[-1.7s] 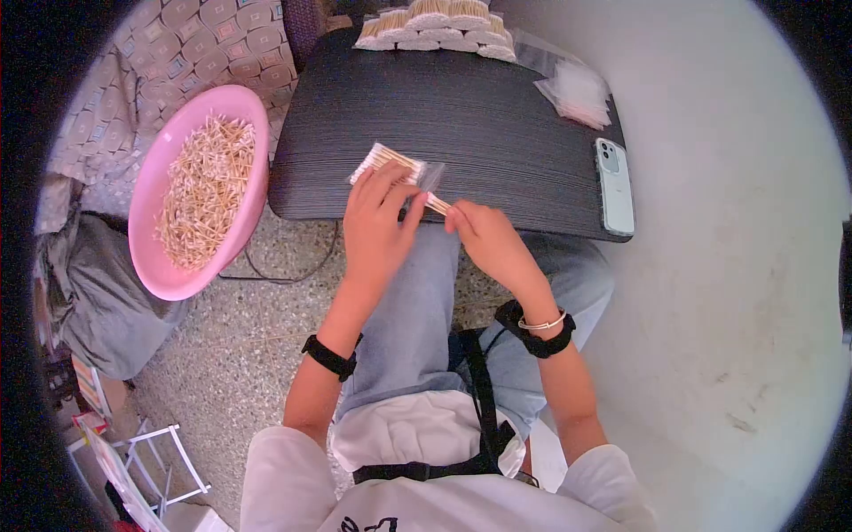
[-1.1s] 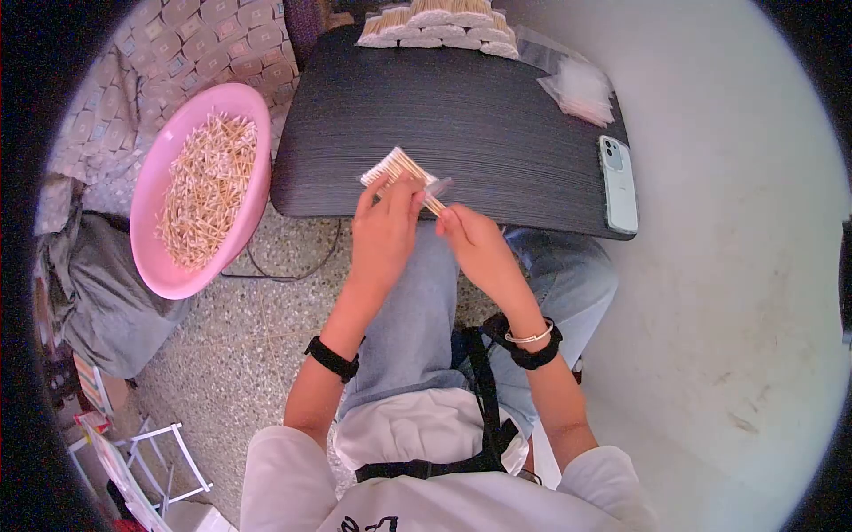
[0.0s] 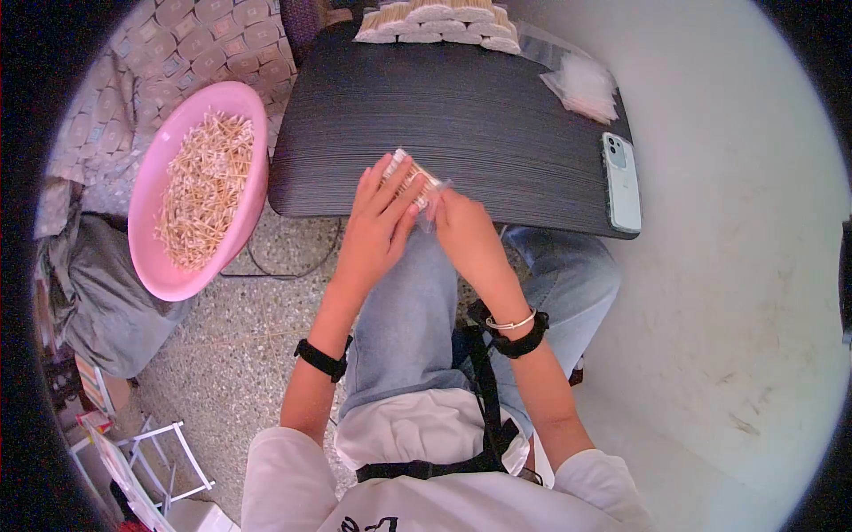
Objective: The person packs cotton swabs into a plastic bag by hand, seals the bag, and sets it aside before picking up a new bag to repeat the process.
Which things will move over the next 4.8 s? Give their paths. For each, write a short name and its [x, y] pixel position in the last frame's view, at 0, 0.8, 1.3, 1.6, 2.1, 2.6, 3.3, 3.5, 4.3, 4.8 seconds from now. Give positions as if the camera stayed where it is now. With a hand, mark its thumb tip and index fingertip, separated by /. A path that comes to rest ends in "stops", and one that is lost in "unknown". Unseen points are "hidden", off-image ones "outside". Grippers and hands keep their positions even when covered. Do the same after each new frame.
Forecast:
clear zip bag filled with cotton swabs: [413, 181] [412, 181] [415, 180] [417, 184] [416, 186] [416, 184] [416, 185] [411, 180] [477, 136] [480, 156]
left hand: [412, 205]/[422, 177] [410, 201]/[420, 175] [412, 201]/[421, 176] [410, 200]/[419, 175] [402, 202]/[420, 177] [402, 201]/[421, 177] [407, 200]/[406, 158] [415, 192]/[393, 139] [482, 138]/[477, 119] [485, 144]/[479, 134]
right hand: [439, 201]/[438, 210] [441, 201]/[449, 210] [436, 204]/[449, 205] [438, 220]/[448, 178] [437, 215]/[436, 176] [439, 215]/[434, 181] [436, 202]/[434, 173] [441, 193]/[436, 169] [489, 142]/[494, 114] [491, 146]/[492, 130]

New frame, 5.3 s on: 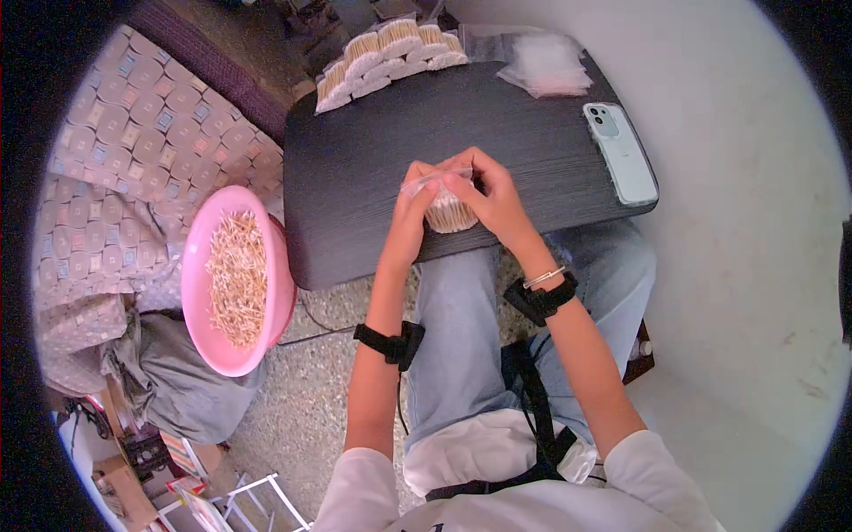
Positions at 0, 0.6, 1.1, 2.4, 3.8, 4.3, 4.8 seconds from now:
clear zip bag filled with cotton swabs: [449, 205] [441, 188] [452, 181] [447, 188] [448, 164] [458, 167] [457, 172]
left hand: [435, 178]/[439, 186] [433, 174]/[434, 174] [451, 184]/[448, 165] [431, 175]/[426, 164] [433, 173]/[423, 146] [452, 179]/[438, 154] [454, 182]/[443, 158]
right hand: [445, 183]/[449, 175] [445, 179]/[446, 170] [469, 156]/[467, 165] [444, 180]/[451, 160] [445, 175]/[447, 163] [467, 156]/[460, 152] [463, 157]/[460, 156]

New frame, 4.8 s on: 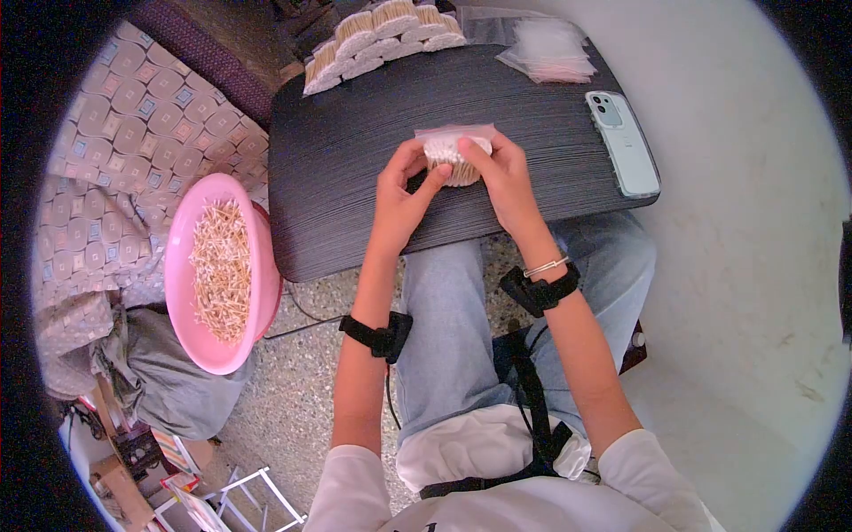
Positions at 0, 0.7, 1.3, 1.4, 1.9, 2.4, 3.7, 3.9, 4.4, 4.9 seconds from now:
clear zip bag filled with cotton swabs: [454, 157] [450, 172] [454, 186] [454, 189] [451, 174] [442, 163] [452, 178] [442, 175] [441, 178] [447, 167]
left hand: [450, 167]/[439, 142] [425, 153]/[426, 142] [429, 156]/[438, 149] [429, 156]/[438, 150] [440, 160]/[426, 136] [427, 156]/[420, 130] [419, 155]/[422, 157] [404, 147]/[411, 160] [406, 150]/[413, 160] [434, 162]/[423, 144]
right hand: [461, 141]/[457, 140] [449, 155]/[449, 143] [452, 151]/[451, 152] [453, 151]/[452, 153] [459, 141]/[449, 135] [456, 149]/[447, 143] [454, 146]/[453, 151] [459, 140]/[458, 144] [458, 146]/[464, 152] [448, 156]/[454, 127]

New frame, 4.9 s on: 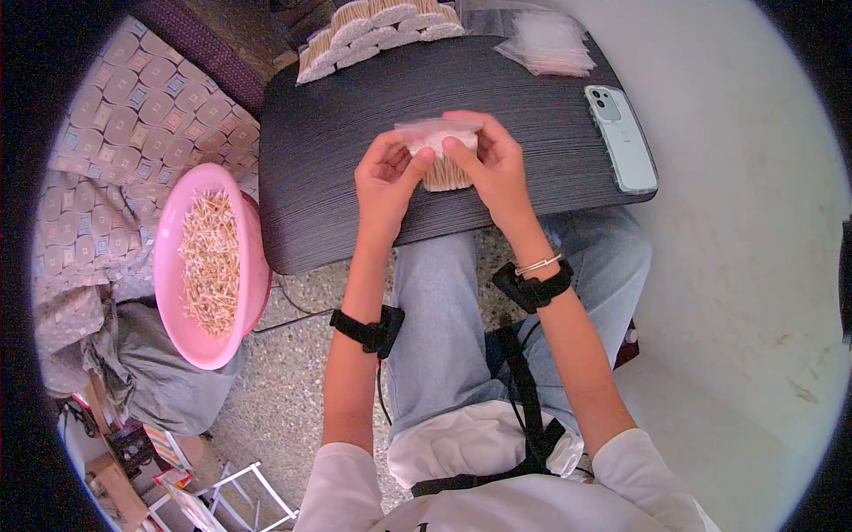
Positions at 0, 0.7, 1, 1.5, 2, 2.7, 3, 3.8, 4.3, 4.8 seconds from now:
clear zip bag filled with cotton swabs: [442, 157] [454, 134] [435, 124] [434, 137] [439, 159] [439, 173] [444, 173] [435, 186] [440, 180] [448, 182]
left hand: [429, 152]/[418, 133] [449, 164]/[433, 129] [433, 153]/[426, 133] [423, 146]/[412, 120] [419, 145]/[427, 131] [423, 148]/[423, 139] [440, 155]/[435, 140] [408, 141]/[414, 137] [400, 139]/[406, 134] [405, 140]/[413, 136]
right hand: [443, 145]/[450, 117] [440, 147]/[447, 131] [432, 150]/[437, 130] [442, 146]/[452, 110] [445, 142]/[444, 127] [442, 146]/[440, 140] [449, 137]/[445, 142] [448, 139]/[443, 140] [461, 130]/[458, 129] [470, 129]/[468, 129]

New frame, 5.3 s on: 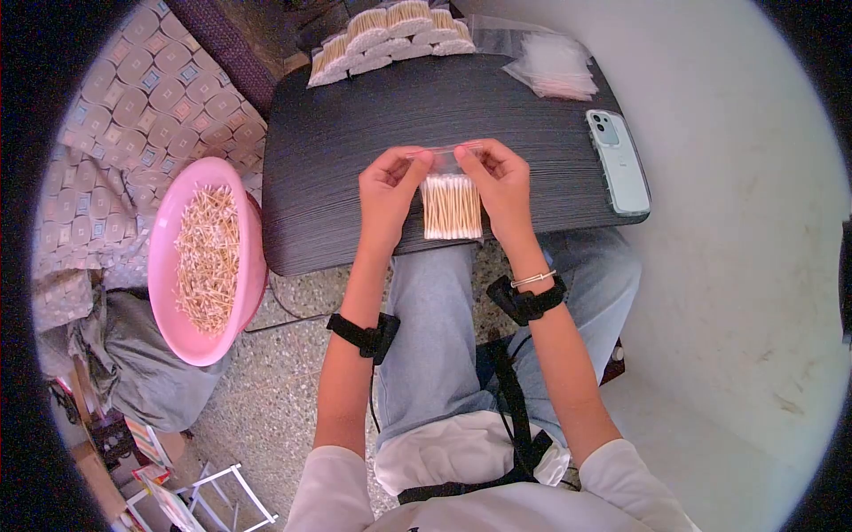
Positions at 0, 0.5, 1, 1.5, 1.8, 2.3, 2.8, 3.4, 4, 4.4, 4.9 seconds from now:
clear zip bag filled with cotton swabs: [451, 199] [452, 198] [460, 197] [451, 203] [451, 209] [450, 213] [450, 200] [445, 179] [440, 166] [439, 147] [356, 76]
left hand: [427, 157]/[428, 154] [429, 158]/[430, 149] [436, 166]/[438, 148] [430, 158]/[431, 155] [434, 162]/[435, 159] [438, 167]/[436, 164] [419, 154]/[426, 153] [430, 157]/[423, 148] [426, 153]/[419, 140] [405, 144]/[367, 118] [376, 148]/[354, 131]
right hand: [458, 152]/[458, 150] [462, 149]/[460, 149] [469, 146]/[468, 147] [456, 153]/[453, 153] [450, 158]/[450, 157] [445, 169]/[448, 164] [461, 151]/[458, 154] [452, 156]/[476, 127] [455, 150]/[472, 117] [441, 161]/[453, 132] [349, 69]/[360, 81]

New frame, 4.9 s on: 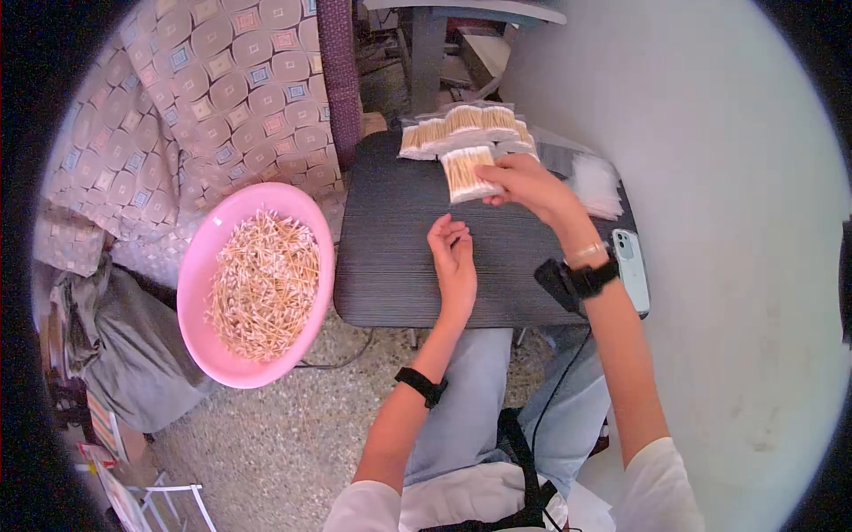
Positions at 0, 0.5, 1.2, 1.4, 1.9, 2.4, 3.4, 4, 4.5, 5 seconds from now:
clear zip bag filled with cotton swabs: [469, 172] [378, 146] [380, 139] stops
empty clear zip bag: hidden hidden hidden hidden [594, 184] [596, 186] [519, 233] [536, 238] [525, 240] [527, 232]
left hand: [466, 236]/[449, 216] [455, 242]/[431, 219] [458, 241]/[427, 220] [458, 240]/[431, 218] [469, 237]/[461, 218] [474, 237]/[472, 223] [513, 257]/[504, 230] [515, 258]/[514, 241] [514, 263]/[514, 259] [515, 265]/[518, 254]
right hand: [475, 169]/[471, 178] [376, 145]/[395, 126] [384, 152]/[386, 149] [390, 160]/[393, 151] [604, 206]/[603, 193] [605, 201]/[608, 202] [514, 275]/[527, 266] [530, 268]/[535, 264] [534, 264]/[542, 260] [531, 273]/[535, 261]

